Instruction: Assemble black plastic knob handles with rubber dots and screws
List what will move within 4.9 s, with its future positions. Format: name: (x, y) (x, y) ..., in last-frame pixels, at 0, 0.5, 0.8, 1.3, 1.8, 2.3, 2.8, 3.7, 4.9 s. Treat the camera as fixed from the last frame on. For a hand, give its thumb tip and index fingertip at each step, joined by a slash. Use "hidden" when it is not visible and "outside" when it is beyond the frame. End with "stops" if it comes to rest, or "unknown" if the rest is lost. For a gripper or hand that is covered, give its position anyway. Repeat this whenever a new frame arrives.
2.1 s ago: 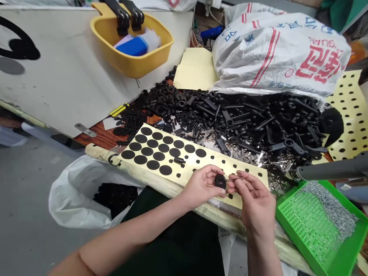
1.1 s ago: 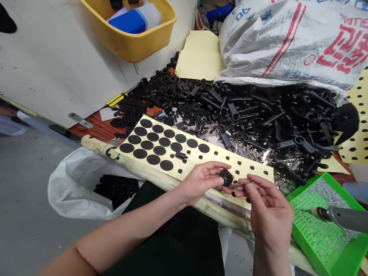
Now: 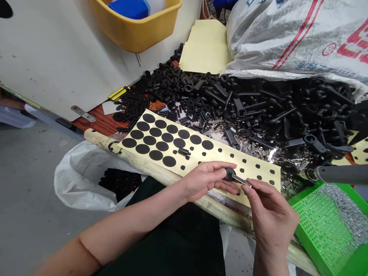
left hand: (230, 172)/(239, 168) (231, 166)/(241, 180) (234, 168)/(242, 182) (236, 171)/(242, 181) (237, 174)/(243, 181) (235, 175)/(241, 179) (236, 177)/(241, 178) (237, 179)/(239, 177) (235, 181)/(239, 177)
right hand: (245, 186)/(248, 184) (245, 188)/(250, 186) (240, 190)/(244, 188) (240, 191)/(242, 184) (237, 188)/(239, 179) (238, 183)/(239, 178) (237, 184)/(239, 177) (234, 184)/(240, 176) (233, 182)/(238, 179)

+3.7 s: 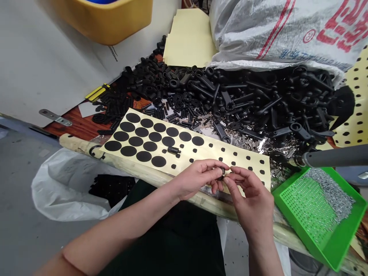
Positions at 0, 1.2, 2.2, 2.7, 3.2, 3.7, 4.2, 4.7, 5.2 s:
round black plastic disc: (221, 172) (222, 170) (221, 172) (219, 171) (218, 167) (218, 169) (208, 177) (215, 165) (225, 167)
thin silver metal strip: (225, 174) (225, 172) hidden hidden hidden hidden (213, 176) (207, 166) (219, 168)
short black plastic sleeve: (174, 150) (174, 150) (174, 150) (174, 150) (174, 150) (174, 150) (174, 150) (186, 154) (209, 167)
left hand: (228, 173)/(230, 171) (226, 175)/(230, 171) (228, 172)/(229, 172) (226, 167)/(229, 172) (222, 163)/(226, 163) (220, 167)/(226, 166) (203, 175)/(208, 161) (186, 157)/(190, 155) (216, 172)/(207, 166)
right hand: (226, 178)/(231, 170) (224, 176)/(229, 173) (225, 175)/(225, 172) (226, 176)/(227, 173) (237, 173)/(241, 167) (220, 174)/(223, 174) (216, 178)/(217, 179) (218, 171)/(221, 170) (230, 173)/(232, 171)

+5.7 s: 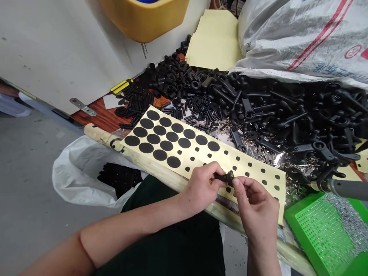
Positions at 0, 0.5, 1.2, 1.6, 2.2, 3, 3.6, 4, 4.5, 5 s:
round black plastic disc: (230, 179) (231, 182) (231, 184) (231, 186) (231, 189) (232, 178) (231, 181) stops
short black plastic sleeve: (221, 178) (224, 182) (225, 185) (225, 185) (225, 186) (224, 175) (222, 178) stops
left hand: (222, 180)/(224, 179) (219, 182)/(224, 185) (217, 181)/(224, 188) (218, 183)/(224, 188) (218, 184)/(225, 191) (228, 184)/(224, 172) (233, 191)/(236, 174) (234, 194)/(237, 178) stops
right hand: (234, 180)/(234, 182) (230, 186)/(236, 181) (229, 188)/(232, 183) (230, 188)/(233, 182) (231, 193)/(230, 183) (243, 185)/(243, 178) (236, 180)/(235, 182) (237, 184)/(235, 182) (235, 184)/(233, 181) (236, 187)/(235, 185)

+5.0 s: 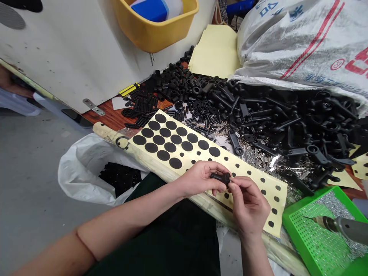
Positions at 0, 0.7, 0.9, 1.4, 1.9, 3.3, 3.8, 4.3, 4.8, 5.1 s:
round black plastic disc: (227, 179) (234, 181) (234, 182) (231, 181) (229, 181) (230, 173) (252, 164) (258, 158) (278, 162) (255, 169)
short black plastic sleeve: (219, 177) (226, 179) (226, 179) (223, 177) (222, 177) (221, 170) (244, 162) (250, 157) (268, 161) (248, 167)
black plastic lever handle: hidden hidden hidden hidden hidden hidden hidden hidden (239, 147) (234, 165)
left hand: (227, 190)/(230, 177) (230, 184)/(226, 179) (228, 184)/(226, 179) (224, 183)/(223, 179) (224, 182)/(223, 179) (229, 173)/(224, 170) (246, 157)/(241, 156) (244, 113)/(249, 119) (255, 139)/(250, 134) (241, 172)/(242, 165)
right hand: (232, 185)/(230, 183) (233, 189)/(237, 182) (230, 189)/(237, 184) (226, 187)/(230, 172) (225, 188)/(229, 176) (235, 182)/(238, 173) (264, 165)/(262, 163) (266, 159)/(259, 159) (283, 166)/(280, 163) (260, 175)/(261, 171)

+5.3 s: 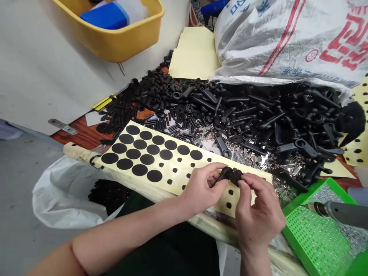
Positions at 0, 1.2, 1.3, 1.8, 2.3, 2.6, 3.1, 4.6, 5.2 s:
black plastic lever handle: (221, 176) (219, 176) (219, 177) (228, 190) (233, 195) (235, 190) (233, 192) (251, 202) (257, 213)
left hand: (228, 182)/(231, 171) (228, 180)/(229, 170) (229, 182)/(229, 170) (239, 196)/(241, 182) (240, 200)/(251, 186) (239, 198)/(242, 185) (240, 201)/(244, 187) (248, 203)/(254, 192) (253, 209)/(260, 202)
right hand: (243, 182)/(241, 179) (233, 185)/(236, 178) (236, 186)/(239, 177) (241, 187)/(237, 180) (246, 189)/(240, 183) (247, 193)/(244, 183) (242, 199)/(245, 189) (246, 211)/(267, 205) (253, 220)/(273, 219)

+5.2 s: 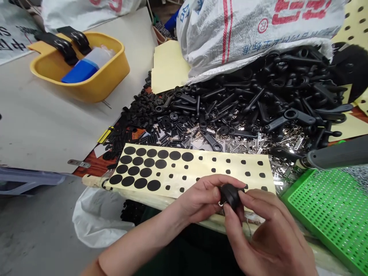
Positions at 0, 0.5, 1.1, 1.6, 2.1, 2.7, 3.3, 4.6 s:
round black plastic disc: hidden (235, 190) (248, 187) (258, 193) stops
black plastic lever handle: (232, 199) (223, 201) (236, 203) (249, 208) (248, 208) (247, 207) (247, 197) (247, 197)
gray electric screwdriver: (342, 154) (342, 154) outside hidden hidden hidden hidden outside
left hand: (222, 195)/(241, 187) (224, 191)/(245, 189) (249, 186)/(256, 193) (270, 196)/(261, 190) (265, 195)/(258, 186) (265, 195)/(258, 187) (261, 194)/(262, 190) (261, 197)/(261, 194)

